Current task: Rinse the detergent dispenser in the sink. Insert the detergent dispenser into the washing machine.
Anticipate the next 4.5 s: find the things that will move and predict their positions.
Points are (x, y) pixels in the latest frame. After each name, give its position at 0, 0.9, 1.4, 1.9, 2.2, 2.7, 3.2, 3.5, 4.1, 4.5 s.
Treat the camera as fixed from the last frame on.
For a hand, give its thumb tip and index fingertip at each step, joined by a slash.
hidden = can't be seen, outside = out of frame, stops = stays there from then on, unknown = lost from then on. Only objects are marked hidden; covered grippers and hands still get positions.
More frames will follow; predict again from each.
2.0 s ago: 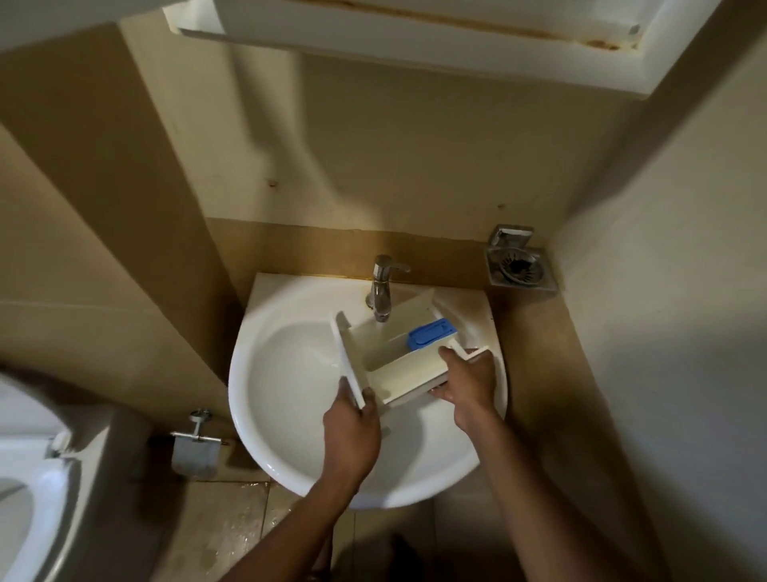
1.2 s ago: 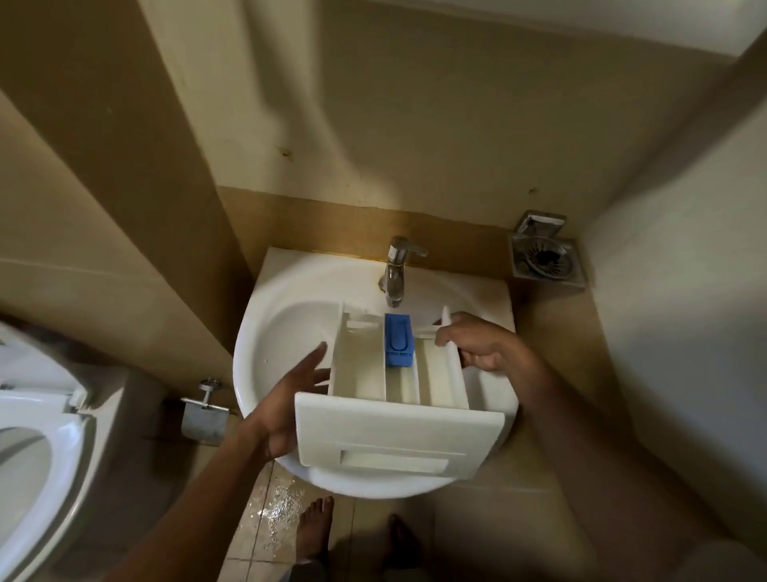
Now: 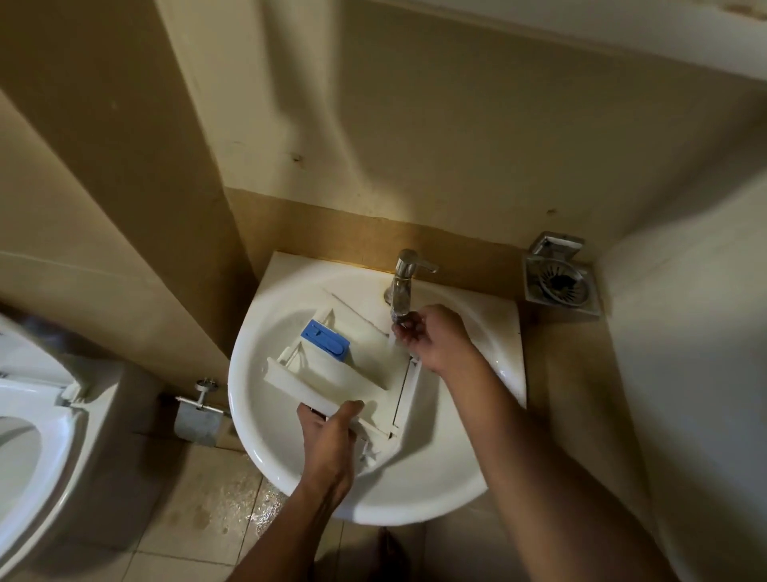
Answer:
white detergent dispenser drawer with blue insert: (350, 374) (347, 379) (348, 378) (403, 410) (421, 407) (436, 422) (434, 451) (414, 459) (519, 556) (424, 546)
left hand: (359, 410)/(332, 392) (356, 410)/(342, 383) (355, 410)/(341, 381) (371, 415)/(383, 423) (374, 385)/(399, 399) (365, 347)/(352, 399) (445, 296)/(414, 298) (378, 276)/(385, 262) (440, 467)/(439, 502) (389, 520)/(362, 477)
right hand: (416, 324)/(403, 320) (375, 354)/(367, 357) (377, 335)/(372, 329) (448, 328)/(455, 327) (454, 317)/(451, 325) (542, 339)/(520, 398) (557, 401)/(529, 454) (537, 396)/(509, 450) (671, 551)/(584, 435) (492, 512)/(495, 478)

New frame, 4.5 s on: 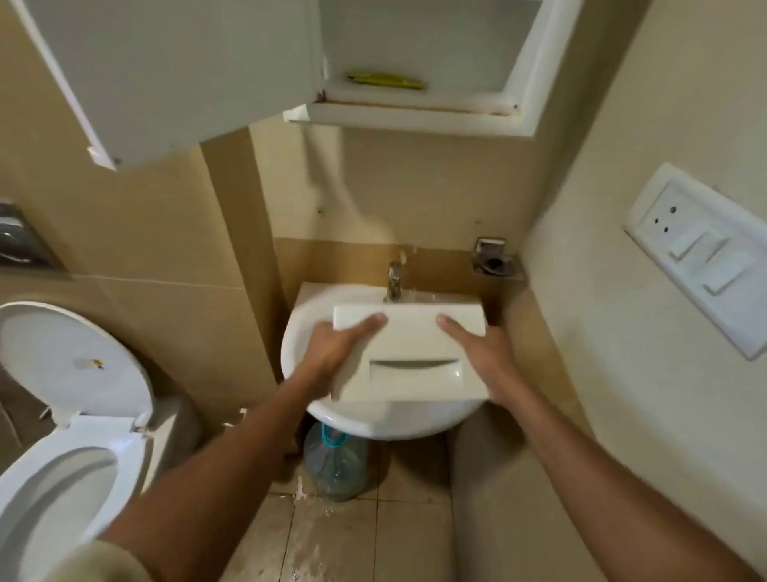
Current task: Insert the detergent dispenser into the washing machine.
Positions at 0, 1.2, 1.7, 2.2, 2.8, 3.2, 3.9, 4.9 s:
white detergent dispenser drawer with blue insert: (410, 350) (485, 105) (410, 328) (406, 379) (434, 239) (413, 307) (413, 312) (451, 223)
left hand: (388, 317)/(376, 326) (441, 26)/(418, 14) (390, 306)/(372, 308) (387, 355)/(368, 353) (406, 215)/(384, 208) (389, 283)/(369, 286) (393, 291)/(374, 294) (412, 201)/(387, 197)
right hand: (436, 319)/(444, 324) outside (444, 293)/(452, 298) (433, 340)/(443, 350) (497, 199)/(498, 205) (454, 269)/(460, 276) (451, 274)/(459, 285) (522, 190)/(521, 191)

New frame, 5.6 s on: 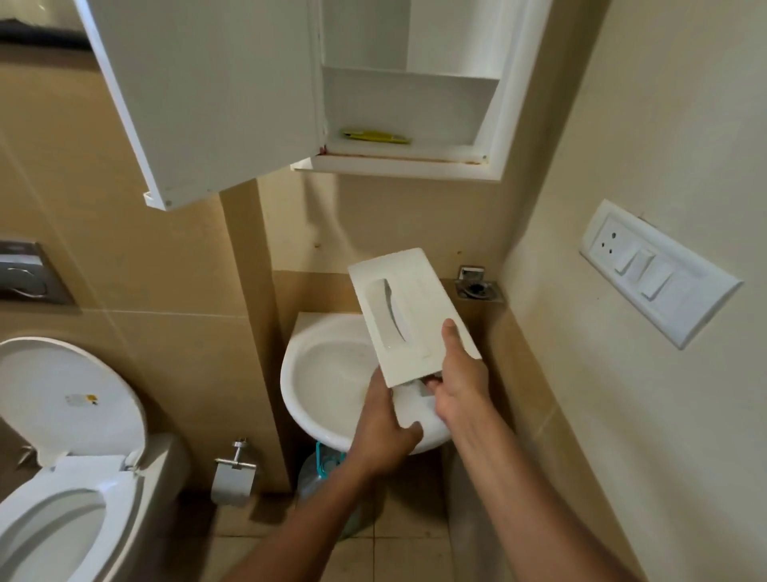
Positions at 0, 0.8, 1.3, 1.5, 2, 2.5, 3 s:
white detergent dispenser drawer with blue insert: (411, 316) (422, 320) (388, 427) (400, 354) (390, 417) (426, 235) (399, 325)
left hand: (432, 423)/(410, 360) (373, 292)/(390, 281) (342, 412)/(343, 413) (350, 346)/(359, 343) (345, 413)/(343, 412) (347, 268)/(346, 234) (343, 327)/(356, 323)
right hand: (442, 322)/(438, 338) (466, 309)/(476, 303) (428, 425)/(426, 427) (438, 347)/(434, 349) (436, 423)/(434, 419) (490, 258)/(494, 238) (450, 323)/(444, 310)

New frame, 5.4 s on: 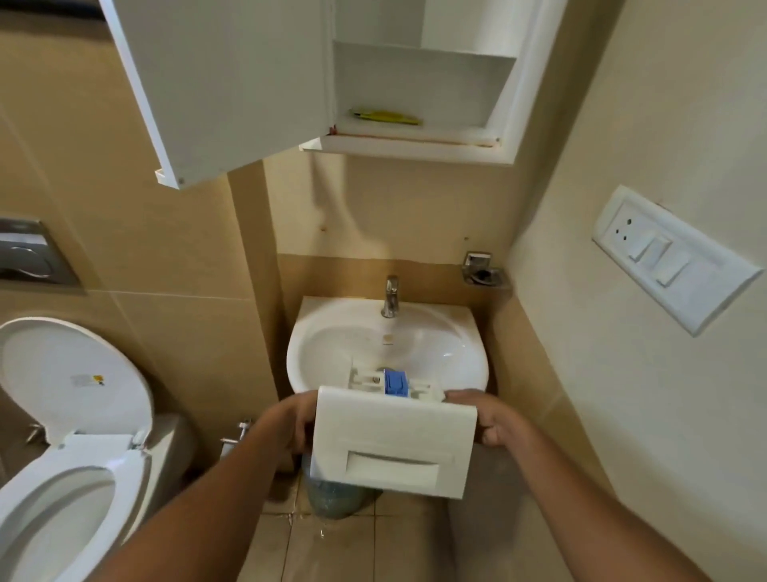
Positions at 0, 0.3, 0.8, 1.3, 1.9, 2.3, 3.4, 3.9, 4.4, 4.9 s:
white detergent dispenser drawer with blue insert: (393, 430) (433, 229) (398, 375) (379, 449) (355, 392) (341, 397) (312, 378) (303, 372) (329, 357) (369, 362)
left hand: (342, 403)/(347, 408) (370, 258)/(374, 251) (350, 370)/(351, 381) (344, 434)/(338, 443) (311, 399)/(314, 405) (292, 396)/(306, 409) (262, 369)/(282, 385) (253, 350)/(271, 368) (279, 352)/(292, 369) (321, 330)/(340, 358)
right hand: (436, 406)/(431, 410) (487, 241)/(487, 212) (441, 364)/(436, 358) (428, 431)/(424, 434) (400, 364)/(397, 350) (393, 359)/(391, 357) (100, 53)/(118, 42) (288, 288)/(322, 293) (368, 324)/(386, 333) (418, 340)/(411, 353)

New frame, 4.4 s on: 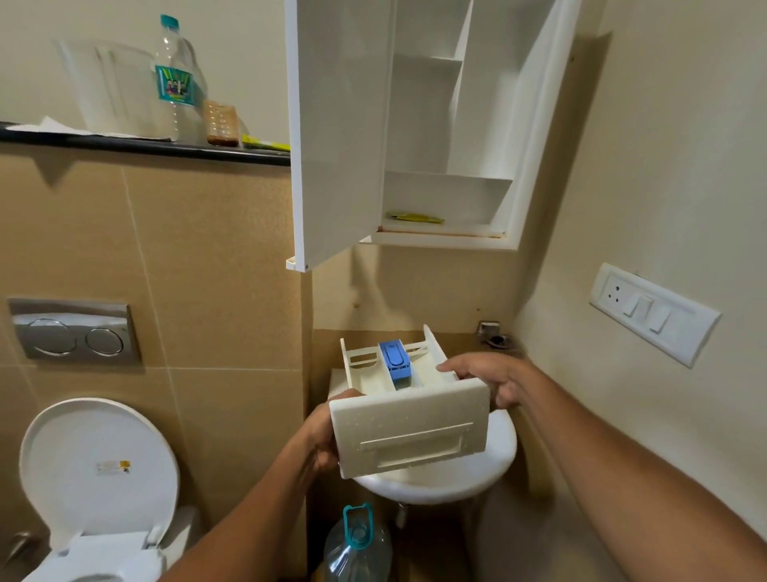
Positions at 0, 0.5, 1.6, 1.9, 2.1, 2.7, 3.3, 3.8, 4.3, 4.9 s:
white detergent dispenser drawer with blue insert: (405, 406) (427, 415) (333, 523) outside outside hidden hidden hidden hidden hidden
left hand: (367, 402)/(375, 418) (388, 385)/(405, 411) (275, 528)/(290, 522) outside unknown
right hand: (436, 374)/(445, 384) (464, 394)/(459, 407) (354, 459)/(348, 492) outside outside unknown

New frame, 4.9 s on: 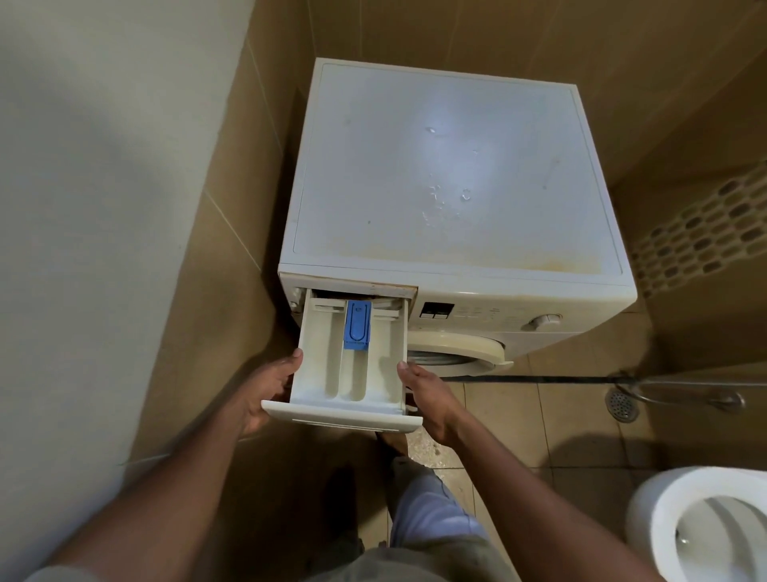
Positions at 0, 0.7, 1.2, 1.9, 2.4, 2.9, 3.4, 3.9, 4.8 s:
white detergent dispenser drawer with blue insert: (350, 362) (346, 363) (348, 361) (348, 346) (349, 345) (345, 348) (344, 335) (348, 300) (346, 323)
left hand: (303, 354)/(310, 367) (301, 356)/(307, 369) (301, 354)/(308, 367) (305, 329)/(312, 348) (252, 363)/(282, 364) (332, 364)/(329, 378) (329, 343)/(330, 349) (334, 281)/(334, 290) (327, 314)/(331, 323)
right hand: (401, 365)/(392, 365) (399, 371)/(387, 371) (398, 368)/(387, 367) (398, 335)/(398, 339) (424, 358)/(412, 360) (353, 377)/(346, 386) (349, 355)/(342, 362) (357, 291)/(348, 310) (350, 325)/(345, 337)

